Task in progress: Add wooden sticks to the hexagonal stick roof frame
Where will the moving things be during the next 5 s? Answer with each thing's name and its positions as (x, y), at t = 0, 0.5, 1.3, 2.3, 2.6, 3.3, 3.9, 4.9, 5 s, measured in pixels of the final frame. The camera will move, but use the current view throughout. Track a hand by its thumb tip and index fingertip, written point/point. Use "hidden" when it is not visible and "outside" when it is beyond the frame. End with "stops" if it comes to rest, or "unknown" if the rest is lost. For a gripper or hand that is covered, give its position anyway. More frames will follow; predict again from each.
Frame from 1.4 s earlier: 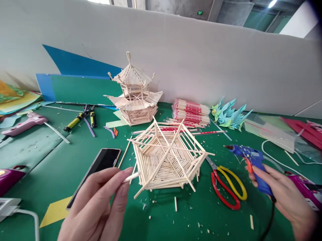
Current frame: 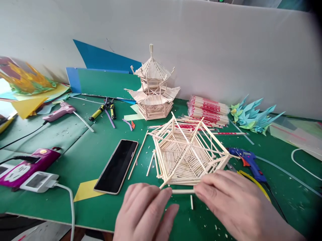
short wooden stick: (182, 191) (181, 182) (181, 178) (195, 177) (194, 177) hidden hidden hidden hidden
left hand: (170, 202)/(173, 193) (165, 183)/(170, 180) (166, 184)/(172, 180) (180, 175)/(186, 181) (180, 175)/(186, 182) (198, 175)/(198, 186) (201, 175)/(200, 185) (166, 183)/(169, 182) (166, 182)/(169, 182)
right hand: (203, 191)/(195, 195) (202, 179)/(192, 185) (198, 175)/(191, 182) (223, 181)/(213, 176) (222, 180)/(214, 178) (220, 180)/(212, 177) (219, 179)/(213, 177) (179, 177)/(179, 183) (178, 176)/(177, 184)

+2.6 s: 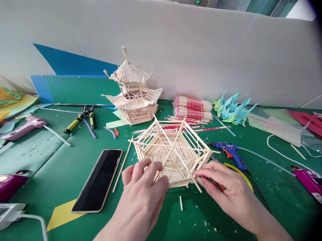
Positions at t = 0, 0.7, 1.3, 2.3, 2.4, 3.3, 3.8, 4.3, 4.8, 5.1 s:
short wooden stick: (177, 181) hidden hidden hidden hidden hidden (160, 186) (176, 181) (172, 181) (173, 182)
left hand: (161, 182)/(168, 189) (180, 179)/(180, 190) (182, 178)/(182, 188) (148, 193)/(149, 192) (148, 192)/(150, 192) (146, 191)/(149, 193) (146, 194)/(149, 190) (155, 184)/(165, 184) (158, 184)/(164, 186) (159, 186)/(165, 186)
right hand: (203, 180)/(195, 179) (201, 180)/(193, 178) (200, 179)/(194, 178) (160, 184)/(160, 191) (159, 184)/(160, 192) (160, 184)/(162, 194) (169, 179)/(167, 186) (199, 173)/(193, 172) (186, 176)/(185, 185) (190, 181)/(181, 175)

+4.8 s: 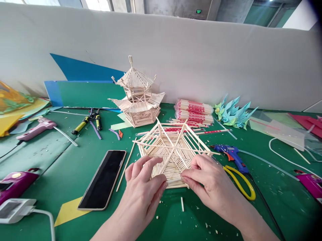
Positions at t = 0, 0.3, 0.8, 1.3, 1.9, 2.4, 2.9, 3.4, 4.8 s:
short wooden stick: (174, 180) (174, 180) (173, 181) (173, 181) (174, 181) (186, 185) (203, 171) (198, 172) (198, 172)
hexagonal stick roof frame: (174, 153) (174, 153) (174, 153) (174, 153) (175, 158) (173, 161) (175, 157) (173, 156) (173, 156)
short wooden stick: (139, 171) (139, 171) (139, 171) (139, 171) (139, 171) (139, 171) (139, 171) (140, 178) (133, 186)
left hand: (161, 182)/(166, 184) (162, 183)/(167, 184) (130, 188)/(134, 191) (148, 200)/(146, 184) (134, 171)/(137, 159) (139, 166)/(145, 161) (131, 181)/(132, 172) (135, 182)/(134, 191) (130, 140)/(134, 148)
right hand: (187, 175)/(186, 184) (191, 179)/(182, 174) (224, 158)/(223, 152) (224, 159)/(222, 154) (207, 163)/(208, 154) (202, 156)/(202, 148) (203, 140)/(203, 135) (219, 158)/(218, 151) (203, 166)/(205, 163)

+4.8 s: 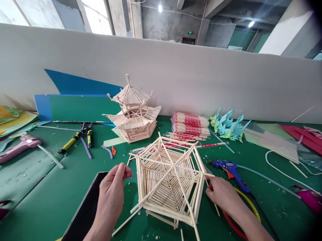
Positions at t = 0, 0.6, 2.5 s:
short wooden stick: (199, 195) (200, 196) (214, 190)
hexagonal stick roof frame: (170, 179) (171, 179) (183, 181)
left hand: (124, 164)/(129, 172) (139, 176)/(145, 183) (133, 176)/(132, 181)
right hand: (204, 186)/(206, 182) (216, 190)/(208, 186) unknown

